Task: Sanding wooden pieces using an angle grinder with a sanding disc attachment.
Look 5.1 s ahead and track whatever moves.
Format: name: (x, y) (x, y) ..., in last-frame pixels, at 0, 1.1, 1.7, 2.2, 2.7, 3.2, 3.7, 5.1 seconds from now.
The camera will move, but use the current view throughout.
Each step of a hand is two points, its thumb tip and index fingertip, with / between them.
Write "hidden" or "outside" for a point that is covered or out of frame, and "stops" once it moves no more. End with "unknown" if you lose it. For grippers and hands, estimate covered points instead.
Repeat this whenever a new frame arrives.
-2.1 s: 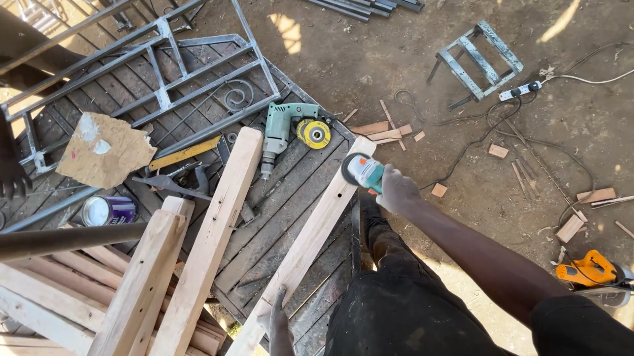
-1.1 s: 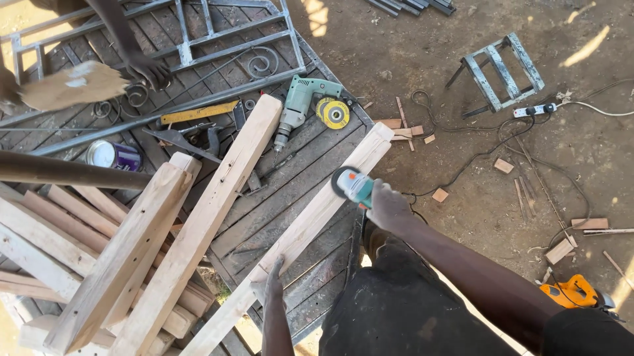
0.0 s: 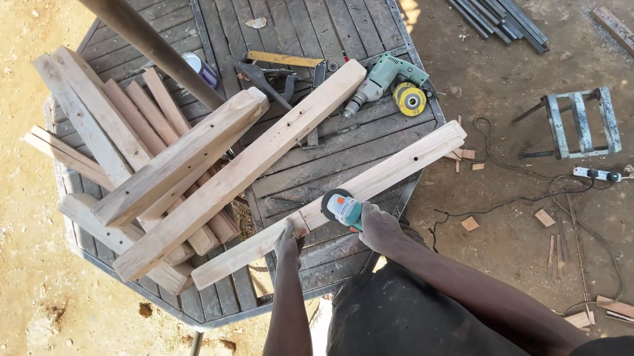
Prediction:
teal and white angle grinder: (350, 213) (318, 224) (397, 185) (468, 169) (497, 192) (468, 186) (435, 176) (332, 215)
short wooden piece with two holes: (374, 180) (375, 180) (376, 182) (378, 179) (371, 188) (359, 177) (365, 188) (356, 189)
left hand: (289, 219)/(293, 223) (257, 252)/(293, 231) (315, 221)/(287, 224) (348, 219)/(324, 186) (342, 226)/(333, 197) (339, 218)/(330, 189) (334, 221)/(328, 190) (304, 238)/(275, 218)
right hand: (365, 232)/(367, 215) (335, 238)/(334, 224) (404, 207)/(412, 192) (458, 196)/(479, 183) (478, 215)/(505, 203) (458, 214)/(478, 199) (436, 206)/(449, 190) (345, 233)/(348, 213)

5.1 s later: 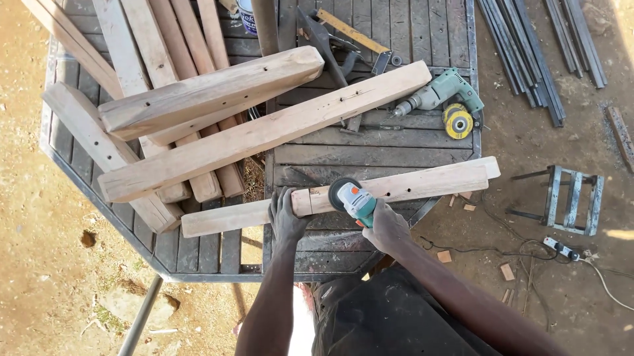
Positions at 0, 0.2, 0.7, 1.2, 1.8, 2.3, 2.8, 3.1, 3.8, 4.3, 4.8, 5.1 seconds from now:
teal and white angle grinder: (361, 206) (350, 205) (334, 206) (339, 205) (407, 198) (366, 204) (422, 197) (375, 202) (405, 199) (369, 204) (380, 202) (365, 200)
right hand: (369, 228)/(376, 209) (358, 228)/(365, 209) (344, 226)/(349, 207) (350, 226)/(356, 205) (400, 222)/(420, 206) (371, 228)/(383, 211) (413, 222)/(435, 207) (376, 226)/(389, 210) (399, 226)/(418, 211) (373, 227)/(385, 211) (379, 227)/(394, 212) (370, 224)/(380, 207)

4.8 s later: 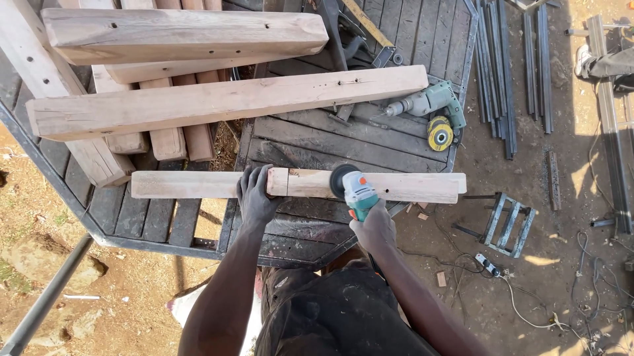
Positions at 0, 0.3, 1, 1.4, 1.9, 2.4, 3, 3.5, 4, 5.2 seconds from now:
teal and white angle grinder: (361, 196) (346, 191) (350, 193) (358, 193) (384, 197) (346, 190) (353, 195) (315, 193) stops
right hand: (355, 220)/(372, 208) (347, 216)/(360, 200) (349, 217)/(364, 202) (356, 218)/(372, 204) (373, 221)/(394, 210) (347, 215)/(362, 199) (349, 221)/(367, 206) (320, 218)/(331, 197) stops

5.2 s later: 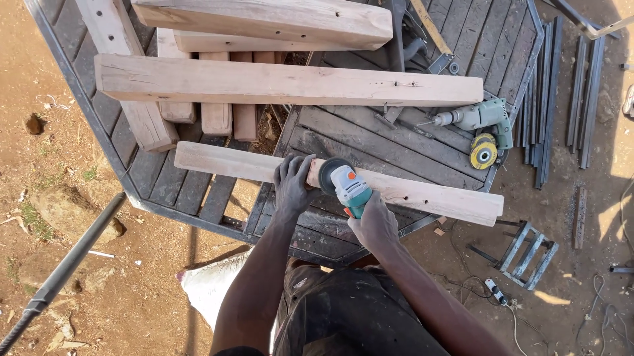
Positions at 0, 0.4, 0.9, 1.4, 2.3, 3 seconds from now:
teal and white angle grinder: (354, 192) (403, 202) (369, 196) (427, 218) (437, 215) (469, 226)
left hand: (326, 194)/(314, 157) (324, 197)/(314, 157) (326, 195)/(314, 155) (326, 194)/(310, 154) (325, 178)/(307, 159) (326, 176)/(313, 167)
right hand: (356, 219)/(370, 199) (391, 228)/(413, 214) (371, 224)/(385, 209) (416, 240)/(432, 235) (423, 237)/(439, 233) (451, 239)/(472, 241)

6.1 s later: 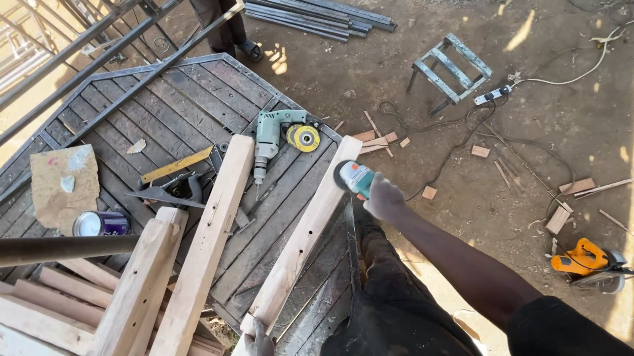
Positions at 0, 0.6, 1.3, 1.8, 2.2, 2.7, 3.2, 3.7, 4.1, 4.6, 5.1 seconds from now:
teal and white angle grinder: (361, 181) (328, 206) (323, 230) (307, 248) (353, 186) (383, 195) (382, 203) (351, 206) (330, 220) (324, 225) (349, 188)
left hand: (255, 319)/(258, 324) (256, 321)/(256, 323) (258, 319)/(255, 320) (256, 320)/(254, 321) (257, 318)/(241, 328) (307, 262)/(284, 245) (307, 271)/(280, 244) (304, 277)/(284, 254) (297, 291)/(251, 284) (295, 287)/(253, 290) (295, 286)/(253, 292)
right hand: (365, 204)/(377, 182) (340, 224)/(345, 204) (336, 251)/(342, 228) (323, 262)/(323, 242) (359, 210)/(369, 191) (389, 223)/(400, 200) (389, 231)/(397, 208) (364, 229)/(368, 208) (346, 239)/(347, 219) (339, 245)/(341, 223) (354, 213)/(365, 190)

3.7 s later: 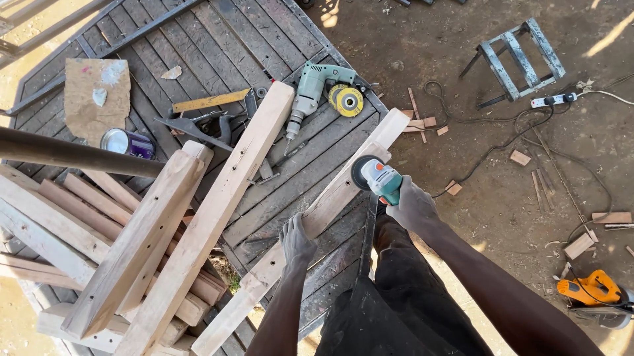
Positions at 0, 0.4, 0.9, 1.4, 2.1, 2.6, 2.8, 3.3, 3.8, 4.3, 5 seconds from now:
teal and white angle grinder: (384, 182) (358, 191) (350, 195) (385, 162) (385, 161) (380, 168) (386, 160) (352, 190) (382, 168) (385, 175) (356, 199)
left hand: (317, 240)/(302, 214) (308, 252)/(265, 235) (306, 248)/(264, 241) (307, 246)/(264, 242) (306, 244)/(264, 241) (306, 246)/(265, 243) (307, 243)/(264, 241) (305, 242)/(264, 241) (307, 248)/(267, 245) stops
right hand: (392, 208)/(401, 188) (371, 214)/(375, 194) (361, 218)/(368, 197) (384, 190)/(402, 169) (386, 187)/(403, 169) (384, 193)/(398, 176) (385, 184)/(401, 168) (360, 210)/(368, 192) (380, 195)/(400, 175) (387, 199)/(405, 179) (360, 220)/(375, 201)

